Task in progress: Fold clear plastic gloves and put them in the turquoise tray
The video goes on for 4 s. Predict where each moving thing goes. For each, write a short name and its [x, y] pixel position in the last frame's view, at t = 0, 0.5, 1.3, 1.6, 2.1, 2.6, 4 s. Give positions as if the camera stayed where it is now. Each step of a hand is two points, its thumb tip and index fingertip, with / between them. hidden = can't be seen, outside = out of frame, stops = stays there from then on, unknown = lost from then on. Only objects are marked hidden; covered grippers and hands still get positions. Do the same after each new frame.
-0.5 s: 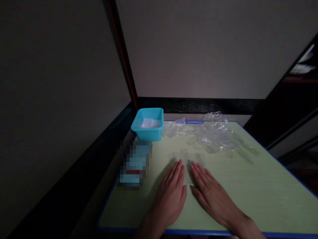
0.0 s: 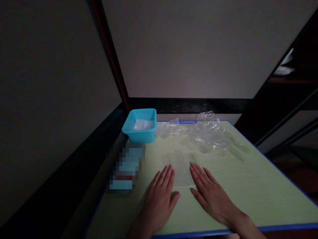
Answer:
clear plastic glove: [182, 169] [182, 169] [181, 165] [183, 172] [183, 184] [185, 183] [181, 181]
left hand: [178, 194]/[178, 172] [173, 192]/[175, 170] [170, 181]/[175, 174] [165, 165]/[166, 169] [176, 156]/[175, 159] [176, 163]/[178, 152] [173, 188]/[174, 164]
right hand: [193, 190]/[189, 169] [203, 189]/[196, 188] [204, 174]/[198, 175] [203, 168]/[200, 175] [200, 181]/[202, 188] [206, 176]/[200, 161] [188, 189]/[184, 160]

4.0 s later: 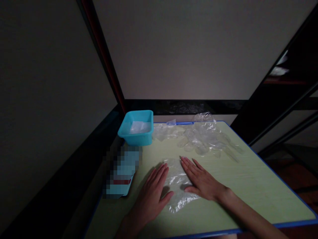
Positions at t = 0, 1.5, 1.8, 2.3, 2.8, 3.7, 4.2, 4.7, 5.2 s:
clear plastic glove: [178, 185] [180, 182] [180, 182] [178, 182] [179, 182] [178, 182] [176, 175] [175, 167] [176, 167]
left hand: [170, 191]/[171, 168] [160, 184]/[164, 173] [161, 185]/[166, 175] [161, 184]/[166, 176] [162, 185]/[167, 176] [157, 182]/[161, 174] [157, 179]/[159, 170] [156, 177]/[157, 166] [160, 176]/[156, 161]
right hand: [184, 192]/[180, 163] [208, 201]/[202, 200] [208, 200]/[200, 197] [210, 201]/[201, 198] [204, 190]/[194, 187] [199, 181]/[190, 178] [195, 173]/[191, 174] [190, 163]/[187, 159] [192, 164]/[189, 158]

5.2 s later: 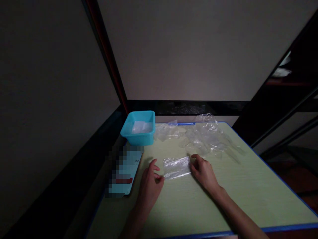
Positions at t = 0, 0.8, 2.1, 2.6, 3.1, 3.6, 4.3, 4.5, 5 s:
clear plastic glove: [177, 168] [177, 168] [174, 173] [174, 172] [176, 177] [173, 173] [180, 179] [181, 179] [174, 180]
left hand: [161, 177]/[158, 161] [162, 178]/[158, 161] [188, 217]/[192, 184] [188, 218]/[194, 187] [166, 187]/[170, 168] [188, 195]/[190, 173] [185, 198]/[188, 169] [186, 197]/[185, 164] [173, 200]/[174, 176]
right hand: [193, 164]/[190, 158] [187, 170]/[183, 156] [197, 194]/[191, 184] [195, 194]/[190, 182] [196, 194]/[190, 182] [196, 194]/[190, 183] [196, 194]/[190, 182] [197, 192]/[190, 178] [196, 198]/[190, 194]

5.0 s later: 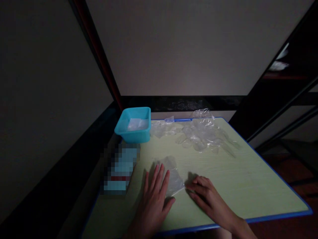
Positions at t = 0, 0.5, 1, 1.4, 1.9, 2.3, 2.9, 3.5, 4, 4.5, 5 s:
clear plastic glove: [171, 176] [169, 176] [169, 175] [169, 170] [167, 166] stops
left hand: [170, 195]/[171, 172] [162, 195]/[167, 185] [162, 196]/[168, 186] [162, 187]/[167, 181] [160, 172]/[160, 163] [159, 170]/[154, 153] [157, 169]/[154, 152] [158, 172]/[149, 154] [157, 171]/[149, 154] [167, 178]/[170, 161] [174, 186]/[167, 163]
right hand: [192, 192]/[186, 189] [185, 191]/[188, 196] [181, 191]/[179, 192] [183, 172]/[181, 174] [173, 163]/[175, 156] [176, 159]/[175, 160] [165, 185]/[161, 163] [165, 184]/[162, 161] unknown

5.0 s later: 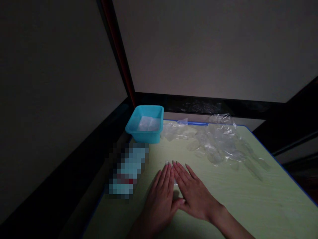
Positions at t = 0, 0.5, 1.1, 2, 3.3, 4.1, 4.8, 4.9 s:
clear plastic glove: [174, 173] [176, 175] [175, 174] [175, 182] [176, 183] [188, 171] [156, 112] [154, 111]
left hand: [181, 199]/[175, 171] [179, 195]/[174, 169] [173, 187]/[174, 172] [168, 178]/[166, 186] [169, 181]/[167, 175] [161, 152]/[162, 136] [156, 153]/[159, 136] [156, 154]/[159, 136]
right hand: [175, 200]/[171, 170] [180, 192]/[175, 173] [183, 180]/[175, 176] [178, 181]/[175, 175] [180, 180]/[178, 173] [189, 169]/[189, 164] [162, 111]/[155, 99] [158, 108]/[149, 94]

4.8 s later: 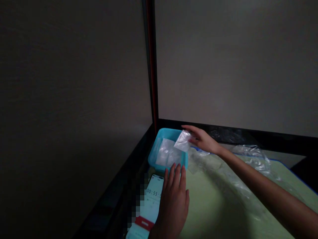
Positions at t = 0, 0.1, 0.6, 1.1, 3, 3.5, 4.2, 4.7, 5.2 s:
clear plastic glove: [183, 141] [179, 139] [167, 147] [166, 148] [167, 152] stops
right hand: [189, 140]/[182, 128] [183, 136]/[175, 123] [174, 146]/[167, 149] [169, 150]/[169, 154] [168, 153]/[168, 151] unknown

